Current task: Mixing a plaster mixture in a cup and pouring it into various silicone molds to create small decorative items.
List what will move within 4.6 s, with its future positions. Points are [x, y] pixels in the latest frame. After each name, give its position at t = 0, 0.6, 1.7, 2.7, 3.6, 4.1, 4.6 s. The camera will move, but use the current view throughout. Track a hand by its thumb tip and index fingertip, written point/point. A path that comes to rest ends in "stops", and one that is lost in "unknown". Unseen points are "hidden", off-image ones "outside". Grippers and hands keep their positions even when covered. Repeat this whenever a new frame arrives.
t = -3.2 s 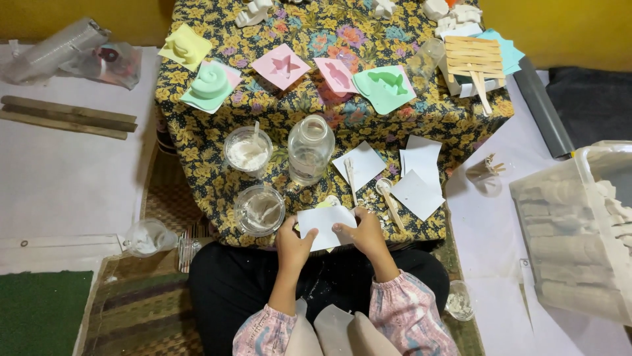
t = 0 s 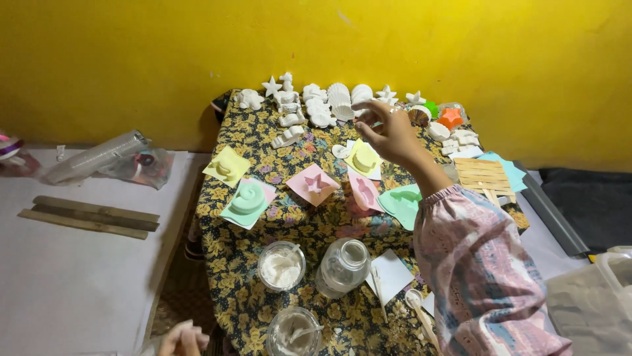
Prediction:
green and pink spiral silicone mold: [248, 202] [247, 201] [381, 348] [407, 335] outside stops
white paper square: hidden [241, 222] outside [383, 354] stops
white plaster spiral shell cast: hidden hidden hidden [411, 344] outside outside outside
left hand: [189, 334]/[191, 327] [235, 219]/[242, 225] outside/[373, 345] outside/[348, 346] outside outside outside
right hand: [359, 127]/[353, 107] [258, 194]/[249, 173] outside/[393, 329] [427, 344]/[405, 333] [415, 354]/[403, 345] outside/[404, 348] outside/[404, 342]

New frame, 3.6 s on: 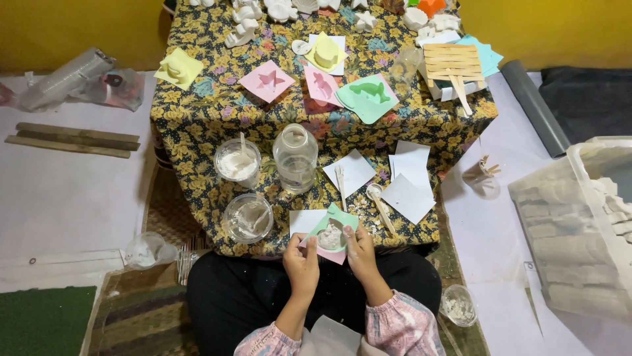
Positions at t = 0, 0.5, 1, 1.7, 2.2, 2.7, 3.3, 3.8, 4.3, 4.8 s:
green and pink spiral silicone mold: [332, 233] [331, 233] [330, 232] [332, 231] [325, 224] [326, 225] [324, 228] [320, 228] stops
left hand: [314, 239]/[315, 243] [314, 239]/[314, 235] [312, 241]/[311, 243] [318, 247]/[312, 243] [325, 253]/[321, 236] [325, 253]/[323, 234] [325, 253]/[323, 237] [331, 249]/[319, 239] [329, 247]/[315, 241] [327, 245]/[318, 238]
right hand: [346, 228]/[338, 223] [345, 229]/[338, 225] [342, 230]/[338, 220] [346, 228]/[336, 220] [340, 244]/[341, 239] [346, 240]/[348, 242] [342, 242]/[346, 243] [340, 238]/[340, 233] [334, 242]/[332, 235] [337, 239]/[337, 236]

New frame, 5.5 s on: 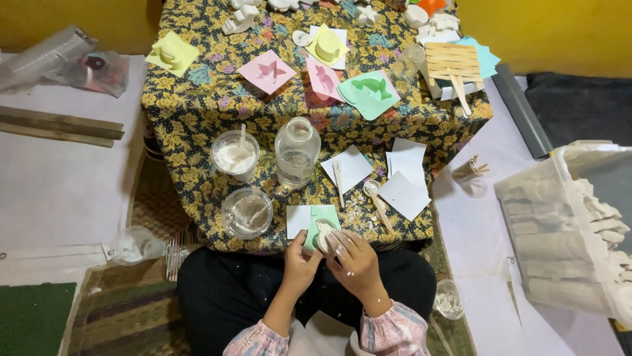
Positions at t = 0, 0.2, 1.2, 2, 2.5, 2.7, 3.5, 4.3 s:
green and pink spiral silicone mold: [320, 227] [320, 229] [317, 243] [321, 243] [321, 242] [318, 231] [313, 208] [318, 210]
white plaster spiral shell cast: [327, 236] [327, 238] [325, 252] [326, 255] [347, 233] [348, 226] [333, 213] [336, 210]
left hand: [318, 253]/[320, 236] [322, 254]/[317, 237] [308, 233]/[314, 236] [310, 233]/[316, 233] [310, 223]/[313, 228] [308, 212]/[305, 213] [325, 212]/[323, 209] [326, 216]/[326, 206]
right hand: [331, 249]/[329, 234] [327, 251]/[328, 241] [327, 258]/[328, 257] [327, 263]/[328, 262] [350, 242]/[357, 232] [347, 226]/[354, 220] [344, 215]/[339, 207] [337, 220]/[335, 203]

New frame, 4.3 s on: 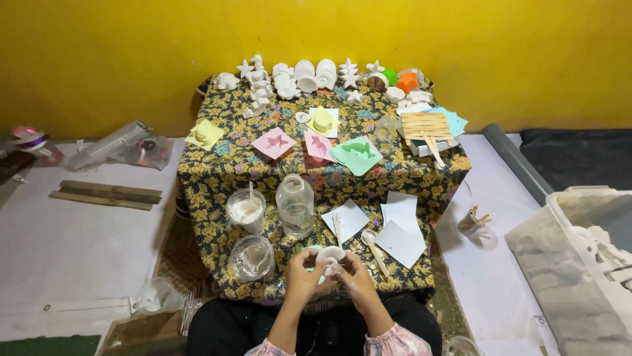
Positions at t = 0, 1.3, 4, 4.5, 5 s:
green and pink spiral silicone mold: [315, 259] [319, 263] hidden hidden [311, 229]
white plaster spiral shell cast: [331, 259] [313, 259] [312, 93] [306, 68] [306, 68]
left hand: [322, 265]/[322, 256] [312, 268]/[309, 257] unknown
right hand: [331, 267]/[331, 253] [331, 265]/[332, 262] [325, 105]/[329, 102] [325, 77]/[328, 76] [379, 164]/[375, 172]

